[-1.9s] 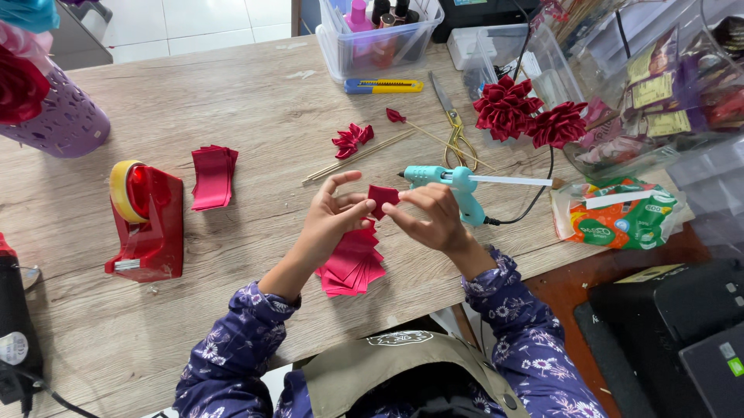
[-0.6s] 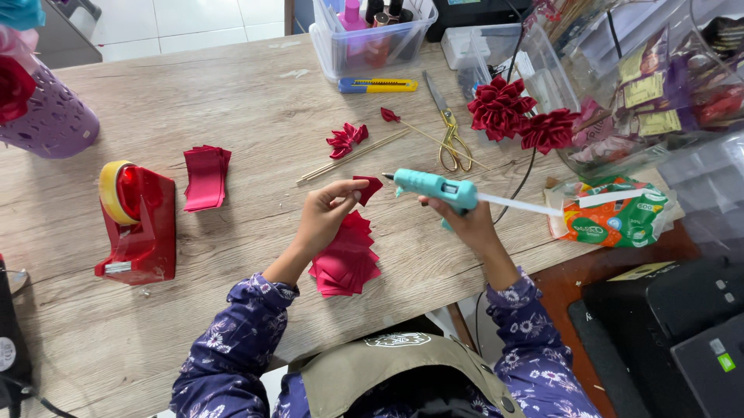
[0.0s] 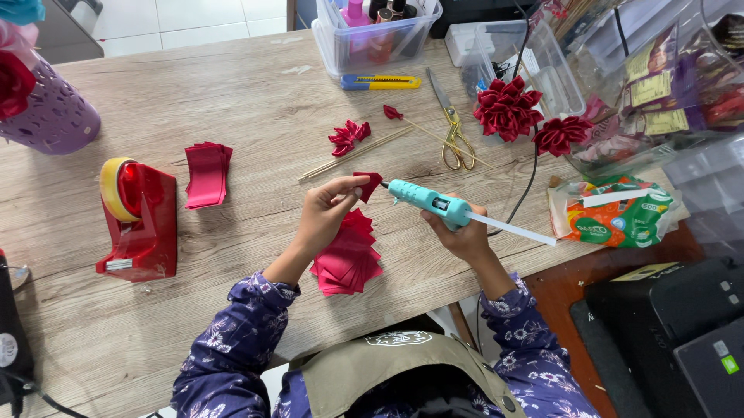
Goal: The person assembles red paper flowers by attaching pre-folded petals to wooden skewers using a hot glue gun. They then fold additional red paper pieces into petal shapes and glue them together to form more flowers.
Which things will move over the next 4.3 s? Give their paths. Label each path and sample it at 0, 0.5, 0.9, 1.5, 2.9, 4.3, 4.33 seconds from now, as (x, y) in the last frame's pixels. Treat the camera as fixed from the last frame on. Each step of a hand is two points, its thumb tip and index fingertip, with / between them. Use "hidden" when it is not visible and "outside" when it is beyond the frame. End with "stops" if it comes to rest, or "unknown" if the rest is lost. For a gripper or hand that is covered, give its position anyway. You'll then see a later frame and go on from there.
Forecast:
turquoise hot glue gun: (438, 204) (438, 205) (440, 203) (448, 203) (436, 215) (444, 180) (444, 180)
right hand: (422, 210)/(432, 211) (424, 210)/(433, 212) (425, 209)/(435, 211) (428, 207)/(439, 214) (420, 222)/(432, 223) (452, 223)/(483, 197) (445, 221)/(469, 203)

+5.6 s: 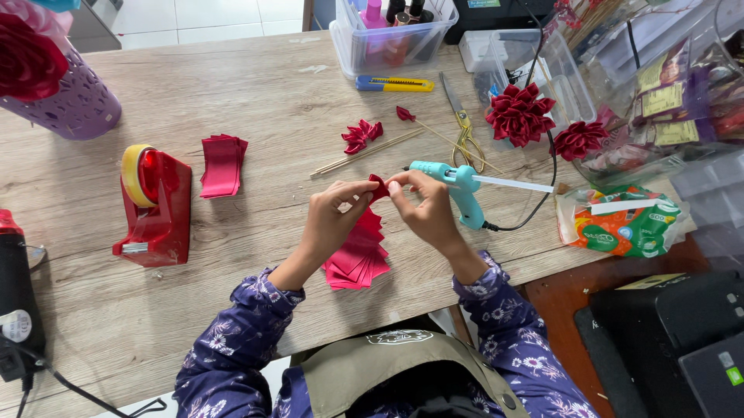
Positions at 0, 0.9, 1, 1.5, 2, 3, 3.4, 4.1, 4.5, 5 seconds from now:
red ribbon petal piece: (378, 187) (381, 202) (381, 204) (377, 206) (373, 200) (373, 197) (376, 199) (373, 201) (370, 201) (380, 190)
left hand: (369, 196)/(377, 187) (382, 207)/(383, 183) (382, 212)/(378, 179) (382, 213)/(374, 182) (379, 209)/(371, 179) (376, 193)/(374, 185) (377, 198)/(375, 192) (375, 205)/(375, 192) (377, 208)/(380, 190) (379, 202)/(377, 194)
right hand: (390, 185)/(386, 185) (385, 202)/(388, 195) (384, 206)/(388, 199) (386, 207)/(387, 198) (386, 214)/(384, 209) (375, 209)/(378, 206) (380, 200)/(384, 200) (384, 206)/(392, 183) (377, 209)/(385, 189) (382, 199)/(398, 188)

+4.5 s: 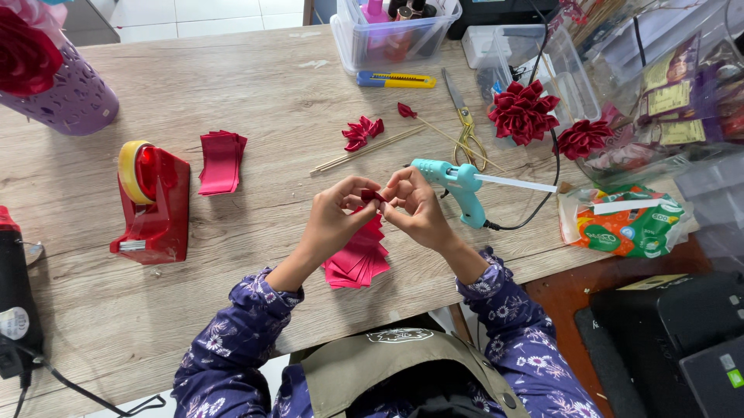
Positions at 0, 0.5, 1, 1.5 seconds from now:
red ribbon petal piece: (372, 197) (382, 186) (356, 178) (342, 174)
left hand: (379, 205)/(382, 187) (381, 198)/(379, 191) (355, 190)/(355, 186) (344, 188)/(334, 163)
right hand: (379, 206)/(387, 185) (384, 196)/(400, 185) (367, 187)/(362, 188) (353, 183)/(350, 183)

